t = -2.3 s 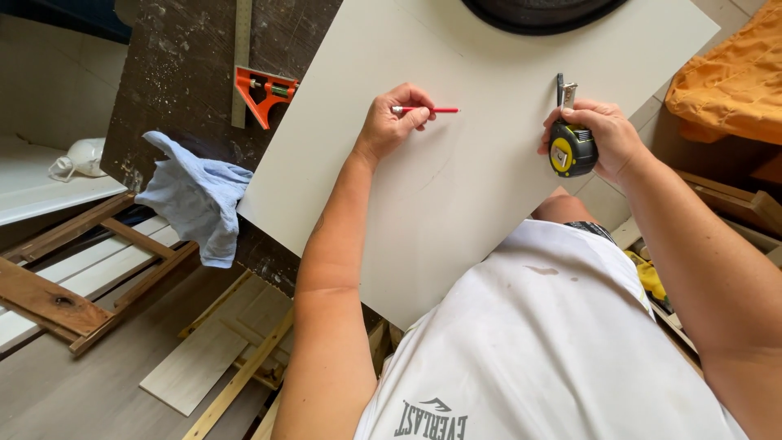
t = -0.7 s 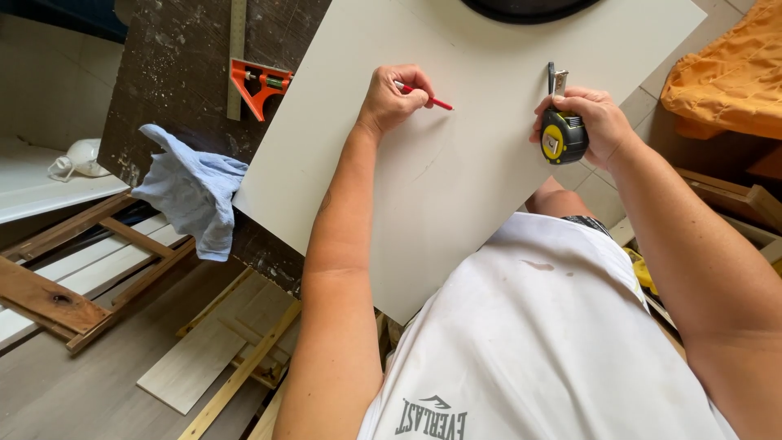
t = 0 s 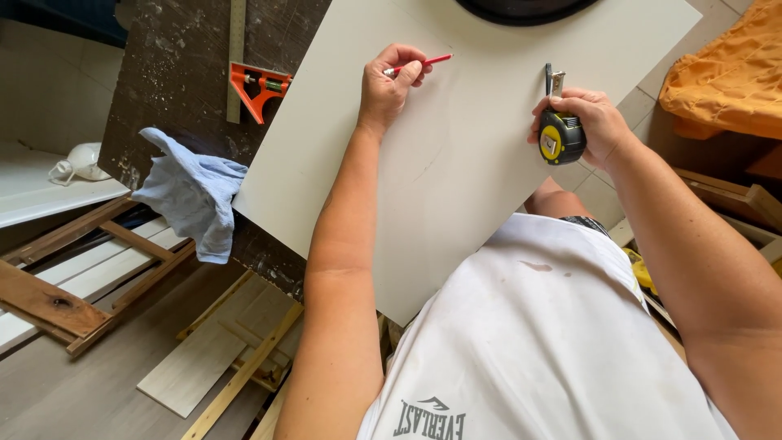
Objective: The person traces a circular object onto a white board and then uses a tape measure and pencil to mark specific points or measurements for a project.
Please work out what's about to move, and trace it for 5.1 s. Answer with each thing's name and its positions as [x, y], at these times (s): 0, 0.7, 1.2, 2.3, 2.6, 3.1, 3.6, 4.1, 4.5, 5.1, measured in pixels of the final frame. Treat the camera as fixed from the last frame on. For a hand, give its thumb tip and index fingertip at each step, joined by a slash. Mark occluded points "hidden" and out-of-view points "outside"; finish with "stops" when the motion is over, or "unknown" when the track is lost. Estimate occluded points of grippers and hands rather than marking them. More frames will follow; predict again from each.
red pencil: [419, 65] [421, 59] [421, 64] [424, 70] [424, 70] [424, 83] [426, 85] [426, 90] stops
left hand: [417, 64]/[424, 64] [418, 60]/[427, 60] [420, 63]/[426, 65] [420, 70]/[429, 72] [421, 70]/[429, 73] [420, 83]/[428, 85] [421, 85]/[428, 88] [419, 90]/[428, 93] stops

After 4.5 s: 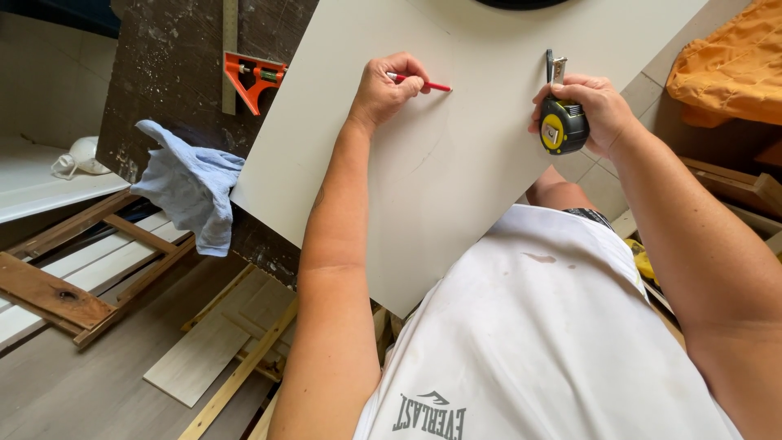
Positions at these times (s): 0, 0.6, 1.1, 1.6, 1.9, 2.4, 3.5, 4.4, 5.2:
red pencil: [423, 83] [421, 82] [422, 89] [424, 93] [423, 90] [425, 100] [339, 169] [380, 225] [365, 220]
black and yellow tape measure: [563, 126] [562, 126] [563, 124] [564, 125] [563, 126] [564, 124] [558, 131] [565, 149] [563, 181]
left hand: [417, 84]/[426, 86] [417, 83]/[425, 86] [415, 89]/[425, 93] [416, 92]/[426, 96] [415, 91]/[425, 95] [418, 100]/[426, 104] [333, 169]/[335, 166] [379, 225]/[376, 224] [366, 221]/[367, 221]
right hand: [550, 87]/[540, 104] [551, 87]/[539, 104] [552, 87]/[540, 104] [551, 88]/[541, 105] [551, 88]/[540, 105] [551, 87]/[541, 104] [544, 98]/[536, 111] [532, 165]/[540, 177] [550, 213]/[547, 190]

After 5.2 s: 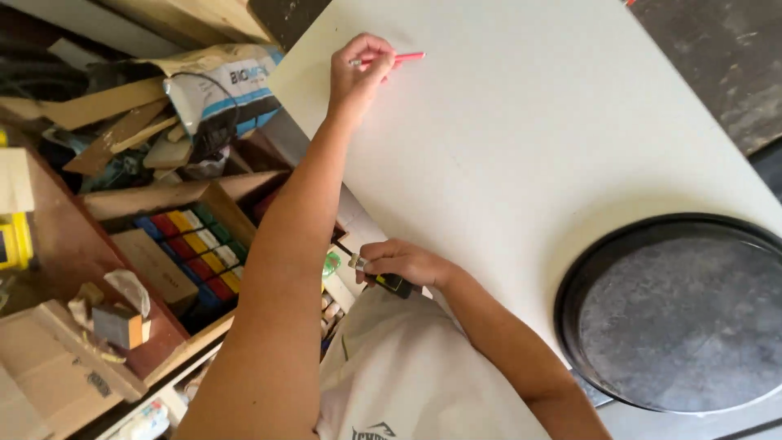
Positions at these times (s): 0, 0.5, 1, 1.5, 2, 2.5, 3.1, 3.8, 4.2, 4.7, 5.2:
right hand: [364, 268]/[387, 269] [367, 272]/[369, 286] [366, 276]/[362, 291] [365, 274]/[367, 290] [364, 273]/[359, 285] [366, 270]/[361, 283] [364, 272]/[367, 285] [365, 272]/[376, 283] [364, 272]/[368, 287] stops

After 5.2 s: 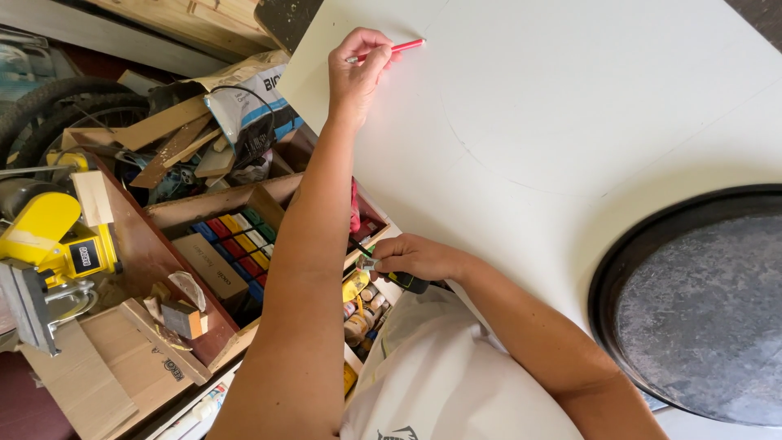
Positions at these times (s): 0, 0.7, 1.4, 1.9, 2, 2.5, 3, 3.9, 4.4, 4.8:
red pencil: [390, 50] [390, 54] [391, 65] [393, 67] [393, 70] [395, 79] [397, 83] [399, 93] [403, 100] [404, 103]
left hand: [386, 48]/[388, 52] [387, 52]/[391, 56] [389, 61]/[391, 64] [391, 63]/[392, 67] [391, 68]/[392, 71] [393, 77]/[395, 80] [394, 80]/[396, 83] [396, 89]/[398, 94] [398, 101]/[401, 106] [400, 102]/[403, 108]
right hand: [375, 266]/[375, 281] [377, 267]/[375, 280] [376, 266]/[375, 281] [376, 265]/[377, 281] [375, 265]/[377, 280] [376, 266]/[377, 281] [383, 288]/[387, 301] stops

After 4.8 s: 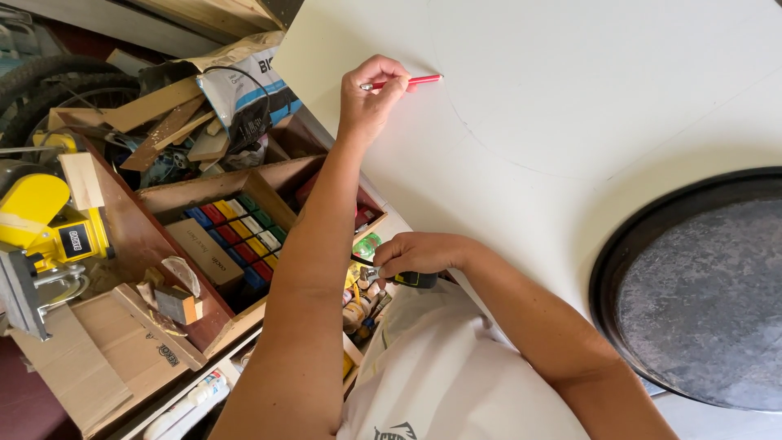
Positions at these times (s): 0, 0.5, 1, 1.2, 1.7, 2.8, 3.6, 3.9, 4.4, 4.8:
red pencil: [404, 82] [405, 82] [404, 78] [407, 88] [407, 89] [390, 15] [389, 27] [390, 30] [391, 43] [394, 52]
left hand: [400, 80]/[404, 87] [402, 81]/[403, 86] [400, 75]/[402, 80] [402, 86]/[406, 92] [404, 87]/[409, 91] [387, 10]/[388, 16] [384, 26]/[386, 29] [385, 30]/[386, 34] [388, 40]/[389, 46] [390, 50]/[392, 53]

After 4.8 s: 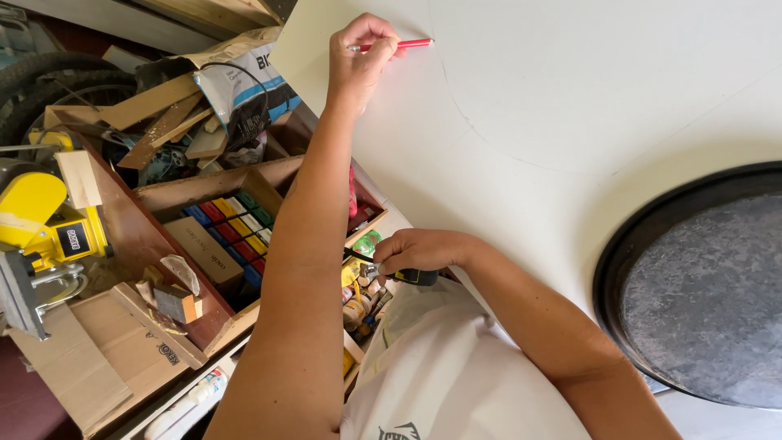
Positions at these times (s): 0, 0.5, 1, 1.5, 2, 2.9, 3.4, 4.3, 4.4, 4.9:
red pencil: [395, 45] [399, 58] [403, 71] [408, 81] [412, 89] [363, 154] [340, 114] outside outside outside
black and yellow tape measure: [415, 276] [417, 277] [416, 277] [417, 276] [416, 277] [406, 239] [321, 213] [387, 262] [408, 250] [452, 216]
left hand: [390, 43]/[393, 46] [394, 58]/[398, 62] [400, 70]/[403, 75] [404, 79]/[406, 86] [408, 87]/[411, 94] [375, 217]/[366, 192] [327, 159]/[331, 146] [412, 42]/[423, 20] [420, 38]/[428, 23] [423, 29]/[426, 27]
right hand: [379, 272]/[390, 279] [381, 271]/[387, 283] [382, 271]/[385, 284] [381, 272]/[384, 284] [380, 273]/[389, 282] [388, 205]/[380, 218] [326, 173]/[318, 181] [413, 234]/[397, 236] [437, 220]/[421, 224] [485, 186]/[467, 187]

